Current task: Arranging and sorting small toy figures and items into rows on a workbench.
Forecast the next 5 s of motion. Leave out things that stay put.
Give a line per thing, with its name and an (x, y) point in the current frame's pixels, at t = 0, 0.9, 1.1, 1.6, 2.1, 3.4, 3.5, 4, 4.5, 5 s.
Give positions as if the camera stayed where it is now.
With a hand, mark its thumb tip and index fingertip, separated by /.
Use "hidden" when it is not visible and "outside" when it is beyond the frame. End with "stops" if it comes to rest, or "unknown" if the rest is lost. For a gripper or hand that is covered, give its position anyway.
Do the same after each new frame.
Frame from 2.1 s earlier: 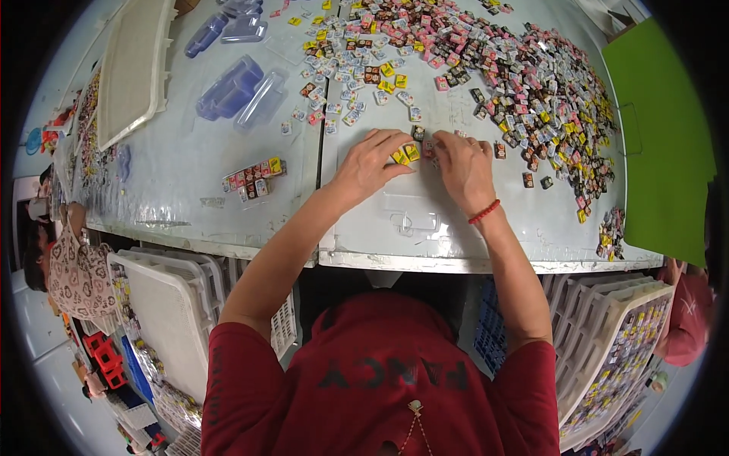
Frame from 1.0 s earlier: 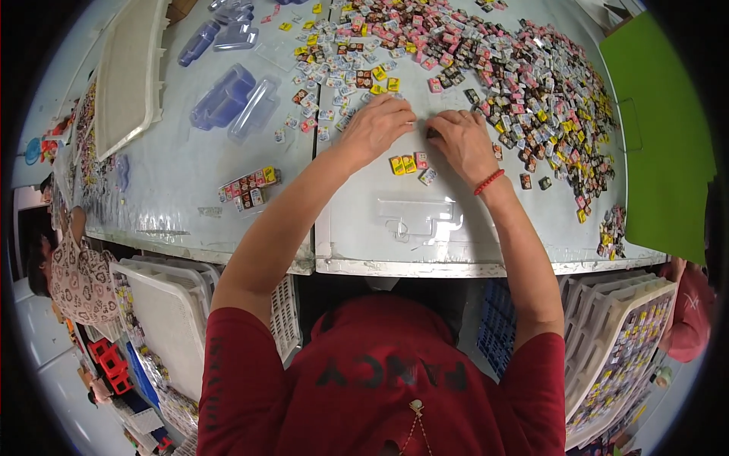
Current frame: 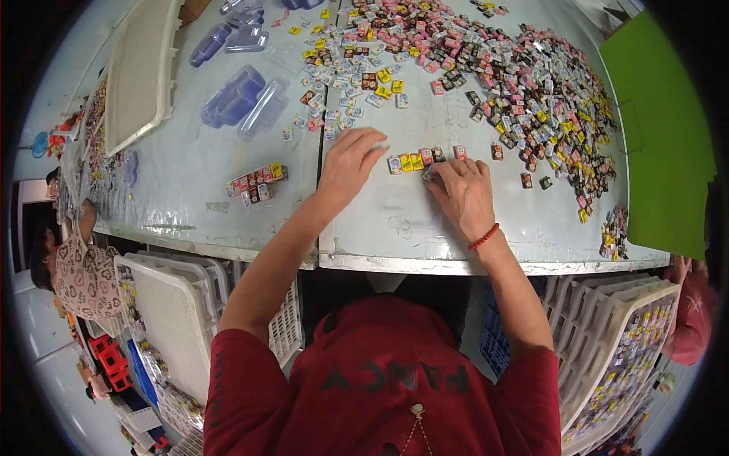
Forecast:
white and blue toy packet: (401, 100) (365, 171) (371, 170) (383, 165) (381, 161) (386, 163) (387, 161) (386, 160) hidden hidden
white and blue toy packet: (428, 174) (450, 158) (478, 157) (459, 154) (458, 149) (459, 154) (462, 154) (475, 152) (489, 150) (489, 150)
left hand: (384, 153)/(381, 138) (368, 180)/(367, 166) (373, 179)/(373, 163) (385, 174)/(385, 155) (375, 188)/(369, 168) (398, 174)/(399, 146) (399, 174)/(401, 147) (394, 174)/(395, 142) (405, 174)/(410, 149) (409, 167)/(414, 147)
right hand: (432, 184)/(436, 173) (456, 166)/(455, 151) (481, 166)/(481, 148) (467, 164)/(461, 145) (471, 185)/(475, 164) (453, 163)/(447, 137) (452, 166)/(445, 140) (478, 162)/(475, 129) (435, 169)/(429, 146) (440, 160)/(433, 142)

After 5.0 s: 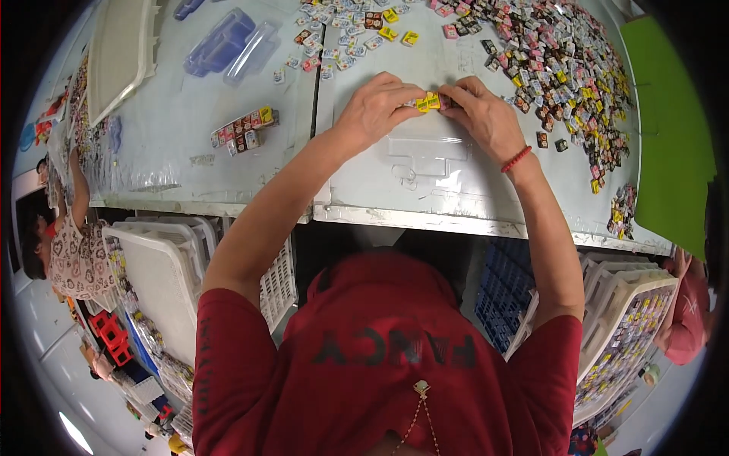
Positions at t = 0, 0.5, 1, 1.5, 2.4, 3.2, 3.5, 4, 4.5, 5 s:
yellow toy packet: (423, 104) (420, 149) (419, 150) (422, 151) (428, 153) stops
yellow toy packet: (433, 100) (431, 144) (429, 145) (436, 150) stops
pink toy packet: (443, 101) (443, 146) (442, 148) (447, 152) (448, 149) (448, 149) (448, 149) (448, 149) (448, 149) hidden
white and blue toy packet: (412, 104) (411, 147) stops
clear plastic blister tray: (426, 154) (426, 154) (426, 154) (432, 166) (426, 169) (426, 169) (426, 169) (426, 169) (426, 169) (434, 169)
left hand: (416, 116)/(422, 94) (413, 157)/(417, 139) (414, 157)/(410, 145) (424, 190)/(430, 141) (392, 154)/(395, 141) (394, 153)/(400, 134) (393, 151)/(399, 133) (398, 161)/(405, 145) (405, 157)/(413, 130) (424, 162)/(436, 127)
right hand: (450, 110)/(443, 90) (447, 153)/(443, 133) (456, 160)/(455, 140) (438, 180)/(452, 142) (429, 183)/(449, 139) (431, 183)/(451, 140) (410, 182)/(426, 134) (405, 185)/(419, 137) (446, 159)/(463, 124) (440, 146)/(442, 134)

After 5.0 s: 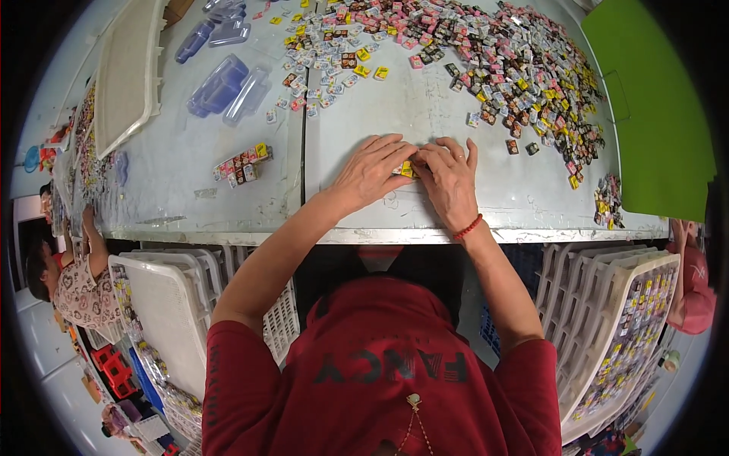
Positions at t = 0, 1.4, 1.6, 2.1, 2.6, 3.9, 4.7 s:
pink toy packet: hidden (437, 163) (436, 163) (428, 164) (420, 164) stops
clear plastic blister tray: (410, 182) (430, 175) (429, 173) (425, 176) (409, 172) stops
brown toy packet: (349, 64) (349, 64) (349, 64) (349, 64) (349, 64) (349, 64) (373, 140)
brown toy packet: (349, 56) (349, 56) (349, 56) (349, 56) hidden (344, 129) (358, 141)
yellow toy packet: (361, 71) (361, 71) (361, 71) (361, 71) (362, 69) hidden (409, 88)
left hand: (406, 182)/(413, 148) (425, 173)/(426, 164) (424, 173)/(427, 163) (425, 171)/(430, 161) (366, 78)/(366, 69) (349, 149)/(343, 124) (361, 152)/(366, 133)
right hand: (419, 166)/(419, 154) (441, 174)/(444, 165) (441, 174)/(442, 165) (432, 183)/(440, 165) (439, 130)/(437, 118) (387, 49)/(388, 44) (411, 115)/(408, 106)

